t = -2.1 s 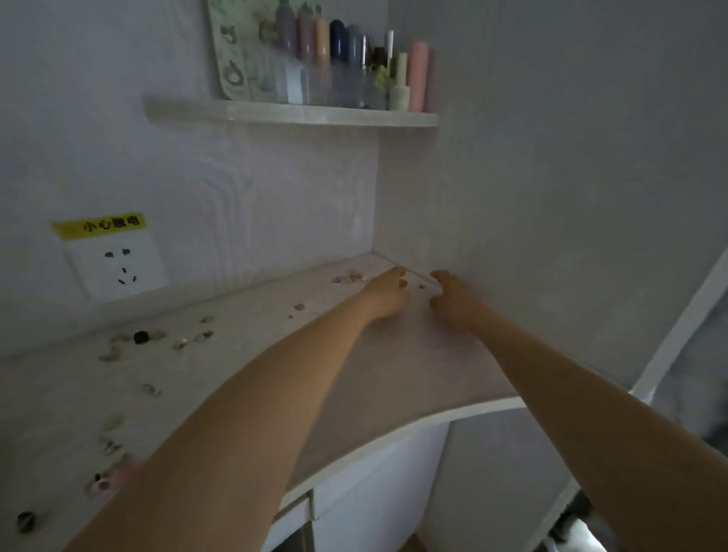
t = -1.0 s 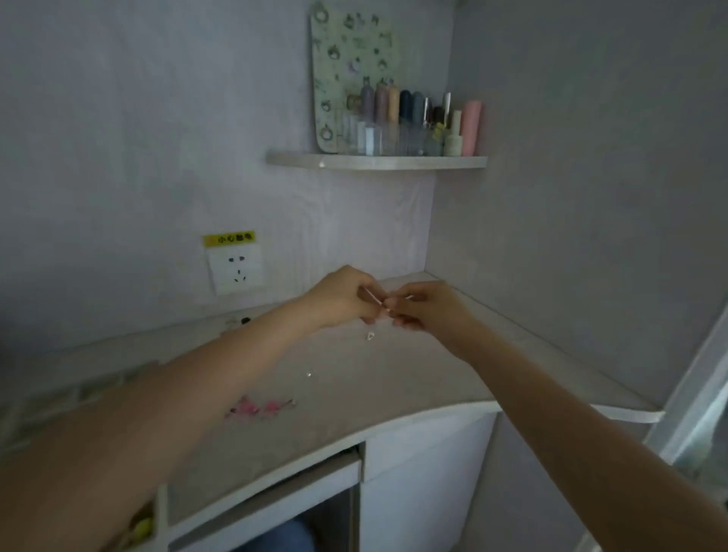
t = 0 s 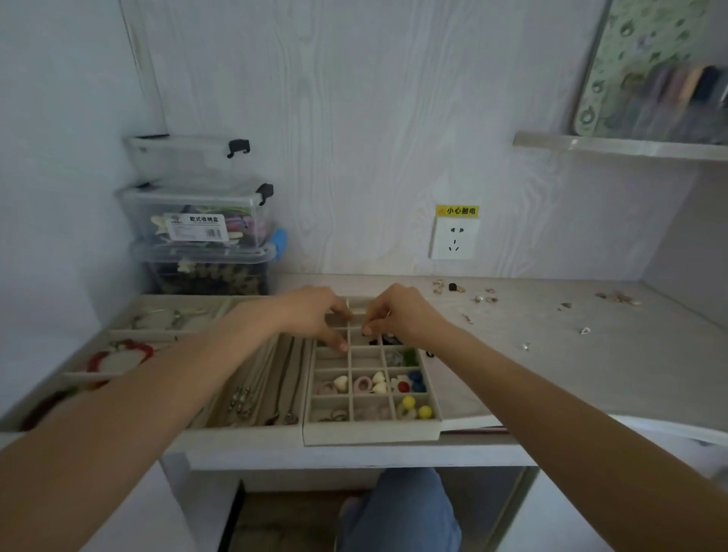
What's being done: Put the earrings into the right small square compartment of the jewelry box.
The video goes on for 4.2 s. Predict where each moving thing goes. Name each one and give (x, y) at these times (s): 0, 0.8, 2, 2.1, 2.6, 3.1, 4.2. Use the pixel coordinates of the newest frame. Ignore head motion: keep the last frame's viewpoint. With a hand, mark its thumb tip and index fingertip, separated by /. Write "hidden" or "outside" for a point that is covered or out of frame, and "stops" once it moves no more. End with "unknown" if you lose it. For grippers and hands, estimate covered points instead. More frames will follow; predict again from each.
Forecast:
pink ring earring with cream heart: (623, 298) (623, 298) (623, 298) (623, 298) (623, 298) (612, 296) (530, 299)
small bronze stud earring: (602, 296) (602, 296) (602, 296) (602, 296) (602, 296) (622, 297) hidden
left hand: (353, 349)/(355, 313) (350, 350)/(354, 315) (406, 304)/(400, 293) (446, 296)/(438, 290) (590, 273)/(592, 267) (597, 299)/(600, 279) (519, 287)/(521, 290)
right hand: (363, 327)/(362, 328) (357, 325)/(354, 323) (440, 309)/(442, 312) (481, 310)/(485, 316) (627, 298)/(625, 278) (617, 296)/(613, 295) (553, 329)/(537, 318)

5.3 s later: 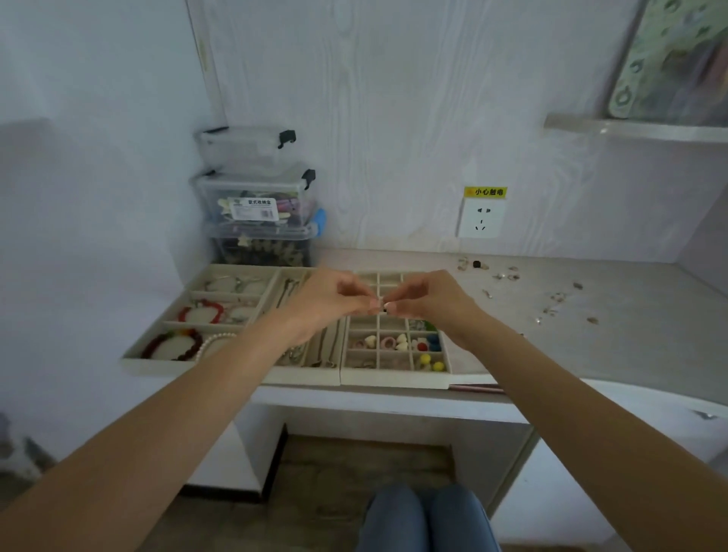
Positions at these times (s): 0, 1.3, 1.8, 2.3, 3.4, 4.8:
pink ring earring with cream heart: (381, 306) (363, 343) stops
crescent earring: (462, 267) (462, 267) (462, 267) (462, 267) hidden (455, 252)
left hand: (379, 307)/(381, 301) (352, 333)/(355, 339) (339, 340)/(370, 333) (338, 341)/(365, 331) (403, 271)/(415, 266) (454, 241)/(455, 244)
right hand: (387, 309)/(385, 301) (366, 341)/(367, 338) (369, 342)/(364, 336) (368, 341)/(372, 334) (456, 275)/(444, 270) (462, 256)/(460, 255)

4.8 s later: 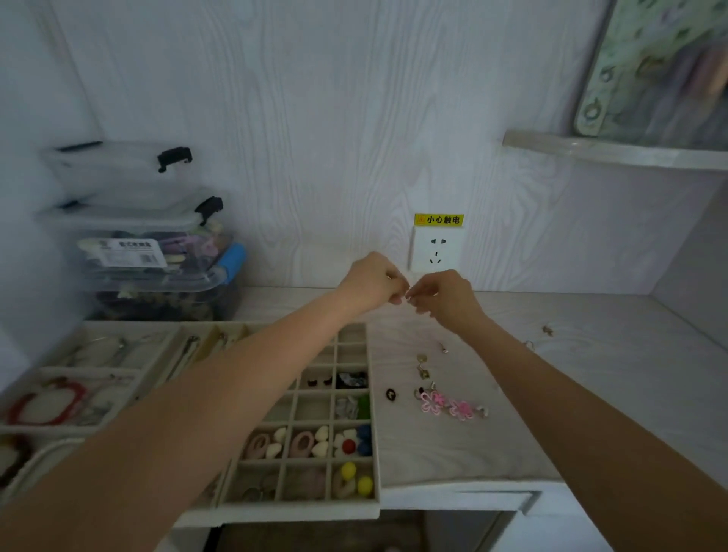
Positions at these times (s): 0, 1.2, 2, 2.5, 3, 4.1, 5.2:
crescent earring: (404, 296) (270, 415) (271, 416) (267, 414) (267, 417) hidden hidden
crescent earring: (409, 298) (292, 410) (297, 404) (295, 405) (286, 411) (246, 425) (246, 428)
left hand: (401, 284)/(404, 287) (283, 408)/(283, 404) (278, 408)/(289, 400) (278, 403)/(291, 396) (276, 405)/(290, 399) (265, 408)/(270, 394) (226, 384)/(263, 377)
right hand: (414, 300)/(411, 299) (319, 398)/(313, 385) (321, 397)/(314, 378) (321, 397)/(314, 381) (317, 399)/(307, 385) (276, 402)/(276, 395) (273, 406)/(266, 405)

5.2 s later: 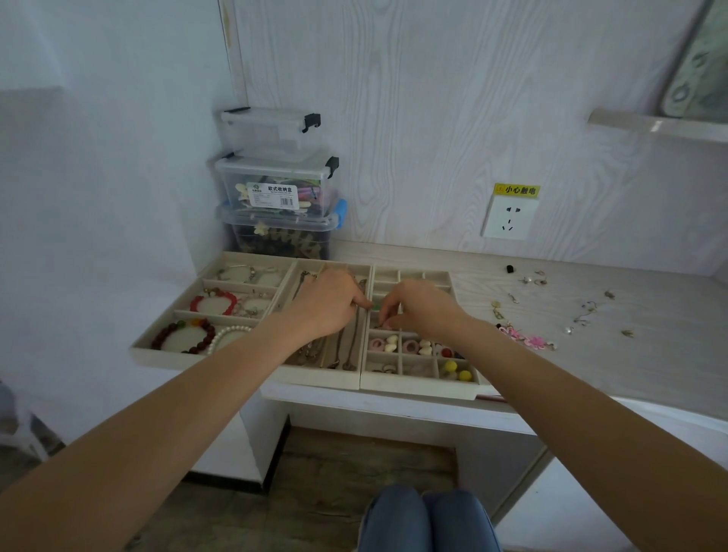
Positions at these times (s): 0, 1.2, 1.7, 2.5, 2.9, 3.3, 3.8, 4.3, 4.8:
left hand: (352, 299)/(376, 299) (386, 311)/(386, 308) (384, 313)/(377, 313) (356, 315)/(390, 321) (360, 316)/(388, 317) (360, 321)/(393, 318) (375, 303)/(409, 302) (519, 280)/(522, 260) (510, 267)/(518, 260)
right hand: (384, 321)/(377, 320) (392, 312)/(395, 317) (383, 324)/(381, 319) (396, 321)/(386, 325) (397, 317)/(391, 321) (403, 320)/(387, 322) (438, 295)/(427, 297) (556, 296)/(556, 276) (584, 292)/(583, 306)

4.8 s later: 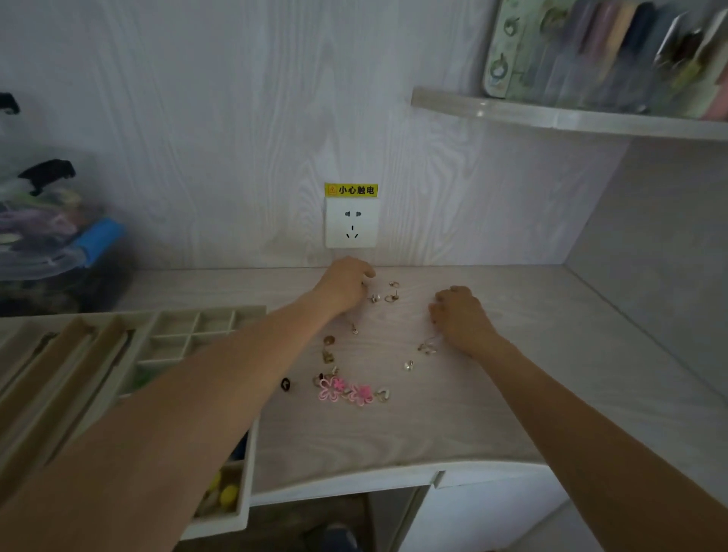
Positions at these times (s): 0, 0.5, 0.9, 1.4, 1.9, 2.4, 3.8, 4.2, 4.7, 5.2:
black square earring: hidden hidden hidden hidden (340, 319) (198, 387) (180, 405) stops
black square earring: hidden hidden hidden hidden (311, 314) (134, 379) (118, 389) (105, 392) (122, 383) (177, 378)
left hand: (357, 284)/(370, 272) (367, 298)/(363, 286) (367, 306)/(362, 299) (377, 283)/(381, 281) (308, 311)/(315, 307) (119, 386)/(141, 370) (104, 390)/(115, 388) (91, 390)/(102, 387) (104, 387)/(120, 377) (95, 389)/(139, 376)
right hand: (436, 305)/(439, 319) (423, 302)/(408, 289) (415, 300)/(397, 283) (371, 288)/(373, 262) (343, 318)/(339, 319) (204, 391)/(183, 374) (171, 395)/(182, 380) (174, 397)/(180, 383) (116, 377)/(105, 377) (171, 375)/(174, 369)

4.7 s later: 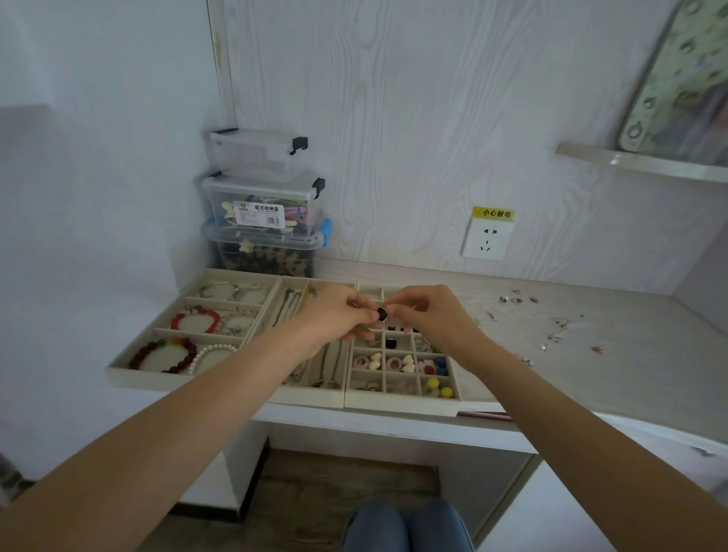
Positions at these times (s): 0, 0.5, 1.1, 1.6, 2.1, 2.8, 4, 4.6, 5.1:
black square earring: (382, 313) (401, 319) (403, 343) stops
gold earring: (476, 322) (476, 322) (476, 322) (476, 322) (476, 322) hidden (475, 322) (411, 309) (377, 291)
gold earring: (479, 332) (479, 332) (479, 332) (479, 332) (479, 332) hidden (485, 329) (422, 310) (386, 291)
left hand: (379, 312)/(382, 309) (363, 316)/(383, 314) (352, 328)/(371, 315) (351, 328)/(369, 312) (353, 326)/(371, 311) (437, 313)/(438, 330) (487, 313)/(481, 314) (420, 308)/(417, 303) (383, 291)/(382, 290)
right hand: (387, 307)/(378, 306) (404, 315)/(403, 313) (404, 337)/(404, 335) (406, 337)/(400, 333) (404, 337)/(399, 332) (480, 325)/(473, 322) (496, 330)/(485, 311) (431, 311)/(426, 308) (387, 290)/(387, 290)

